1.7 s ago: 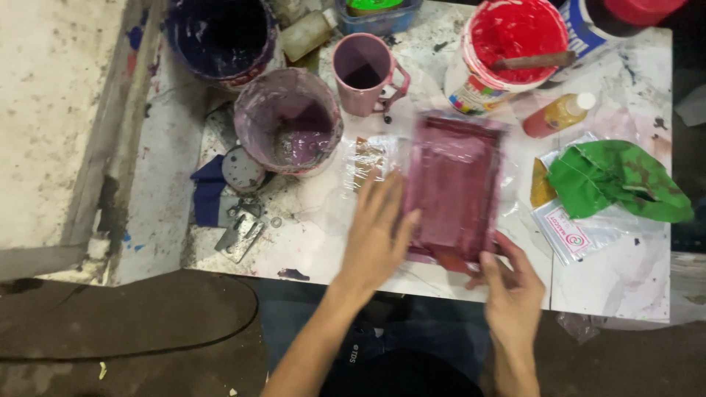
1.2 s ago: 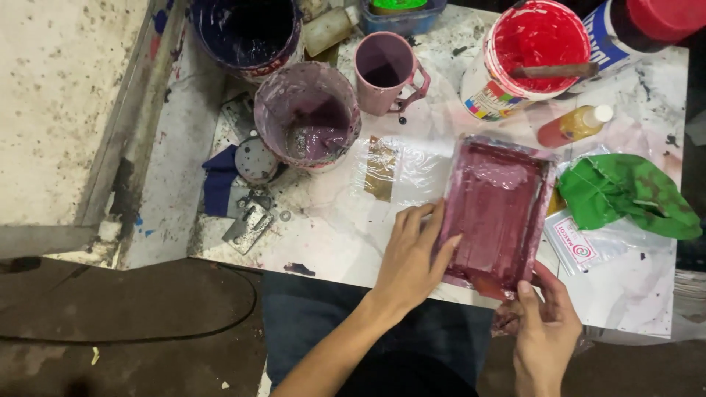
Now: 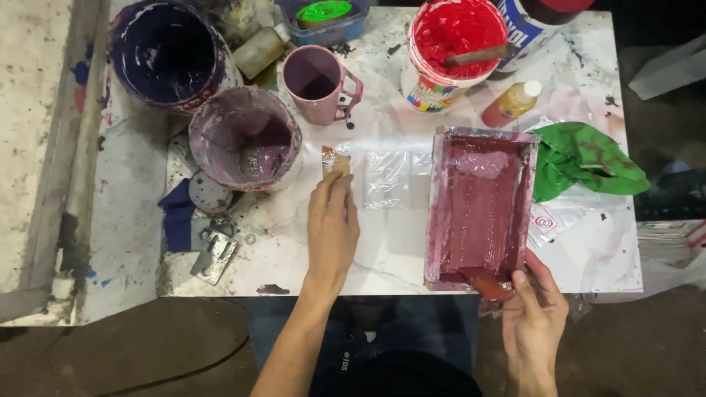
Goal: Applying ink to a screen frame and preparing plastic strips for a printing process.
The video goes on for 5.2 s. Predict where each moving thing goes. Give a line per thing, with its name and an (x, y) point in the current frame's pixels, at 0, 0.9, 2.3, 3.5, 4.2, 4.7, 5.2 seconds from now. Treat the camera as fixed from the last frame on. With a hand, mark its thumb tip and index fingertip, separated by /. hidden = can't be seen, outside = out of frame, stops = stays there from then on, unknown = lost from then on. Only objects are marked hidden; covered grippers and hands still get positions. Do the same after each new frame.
pink ink-stained screen frame: (481, 212) (512, 206) (539, 203) (522, 207) (478, 210) (506, 209) (509, 205)
small red-brown squeegee: (487, 285) (507, 284) (528, 286) (517, 287) (482, 285) (501, 286) (503, 282)
clear plastic strip: (392, 179) (387, 189) (388, 200) (393, 196) (385, 203) stops
left hand: (348, 194)/(351, 176) (359, 195)/(354, 159) (402, 205)/(383, 153) (387, 131)/(404, 114) (399, 157)/(392, 124) (412, 196)/(401, 149) (388, 297)/(408, 270)
right hand: (518, 273)/(525, 251) (540, 276)/(551, 254) (561, 278)/(569, 259) (549, 279)/(558, 260) (513, 277)/(521, 254) (534, 280)/(544, 259) (536, 276)/(547, 256)

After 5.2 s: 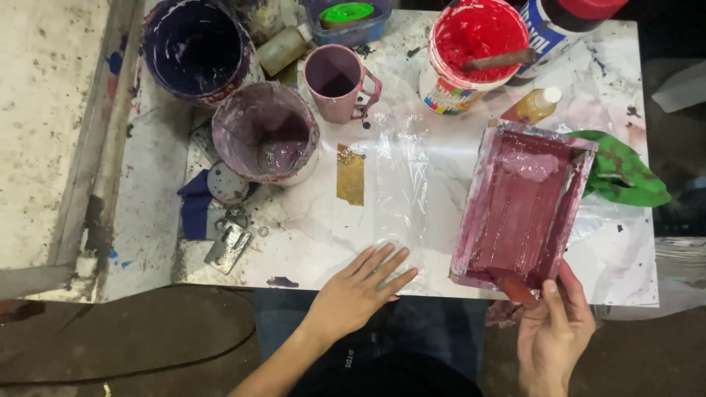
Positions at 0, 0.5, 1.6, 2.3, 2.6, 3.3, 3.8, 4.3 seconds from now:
pink ink-stained screen frame: (523, 210) (530, 210) (525, 210) (532, 209) (537, 206) (528, 208) stops
left hand: (395, 295)/(417, 268) (378, 202)/(374, 204) (374, 295)/(376, 292) (446, 235)/(433, 180) (446, 168)/(423, 122) (441, 265)/(424, 209) (445, 284)/(424, 222) (447, 247)/(423, 191)

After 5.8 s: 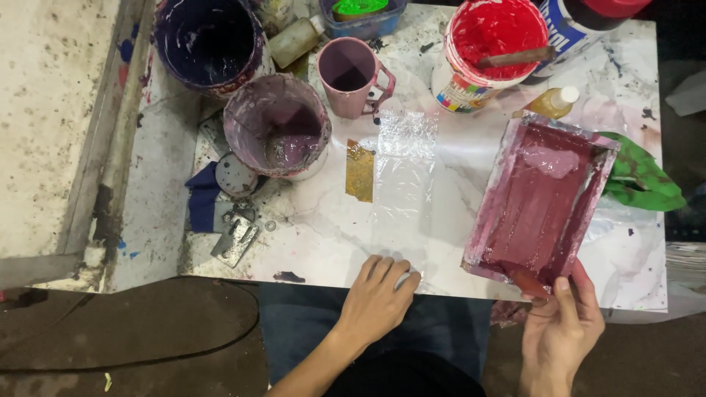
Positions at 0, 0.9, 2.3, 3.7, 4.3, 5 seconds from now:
pink ink-stained screen frame: (541, 203) (422, 198) (400, 190) stops
small red-brown squeegee: (525, 280) (429, 260) (403, 250) (419, 230) (421, 175) (406, 154)
left hand: (409, 282)/(414, 275) (374, 292)/(376, 274) (374, 260)/(355, 228) (391, 260)/(362, 200) (402, 258)/(359, 188) (399, 256)/(362, 190)
right hand: (560, 278)/(571, 260) (460, 254)/(469, 233) (435, 243)/(444, 224) (424, 237)/(423, 226) (432, 184)/(429, 171) (408, 163)/(405, 151)

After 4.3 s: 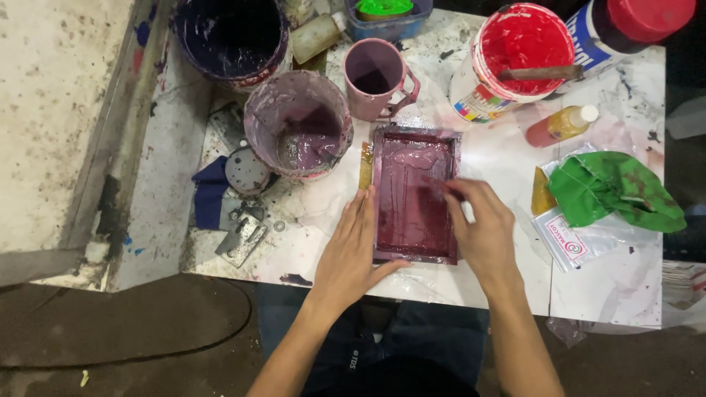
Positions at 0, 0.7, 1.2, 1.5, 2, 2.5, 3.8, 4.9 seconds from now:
small red-brown squeegee: (437, 184) (421, 162) (420, 163) (420, 172) (423, 207) (425, 187) (419, 208) (440, 185)
right hand: (447, 194)/(446, 181) (422, 171)/(420, 159) (422, 170)/(420, 160) (424, 184)/(418, 173) (432, 219)/(424, 204) (430, 193)/(427, 184) (428, 225)/(418, 216) (442, 192)/(439, 180)

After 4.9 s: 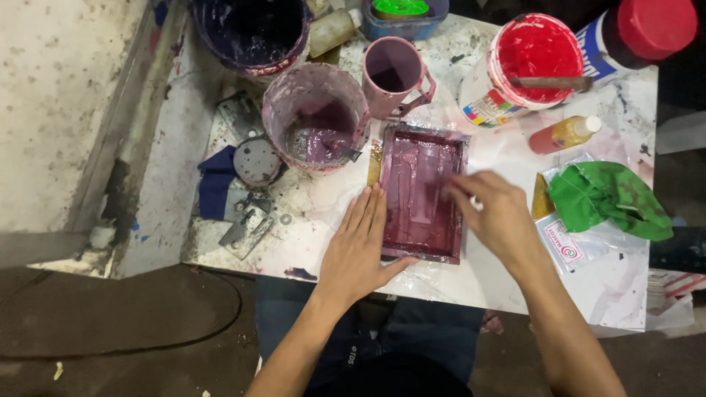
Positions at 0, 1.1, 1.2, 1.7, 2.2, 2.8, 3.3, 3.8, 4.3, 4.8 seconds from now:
small red-brown squeegee: (448, 185) (424, 203) (423, 217) (418, 158) (441, 186) (425, 203) (431, 206) (430, 168) (441, 220) (438, 162)
right hand: (450, 192)/(448, 180) (430, 220)/(421, 213) (431, 232)/(420, 226) (423, 172)/(417, 165) (453, 193)/(439, 189) (434, 218)/(423, 211) (429, 209)/(424, 201) (436, 175)/(435, 165) (441, 222)/(438, 212) (438, 165)/(438, 157)

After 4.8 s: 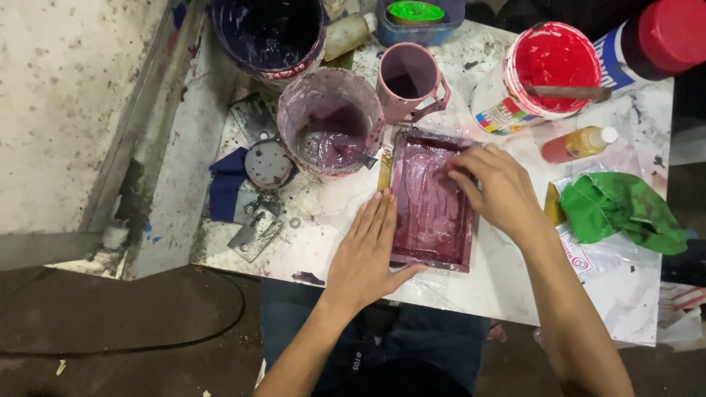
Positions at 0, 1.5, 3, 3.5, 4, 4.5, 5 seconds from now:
small red-brown squeegee: (450, 170) (453, 156) (440, 196) (447, 245) (441, 190) (435, 245) (442, 177)
right hand: (450, 174)/(449, 165) (450, 159)/(454, 153) (445, 208)/(436, 201) (450, 249)/(443, 240) (445, 195)/(439, 189) (439, 257)/(439, 261) (443, 187)/(439, 185)

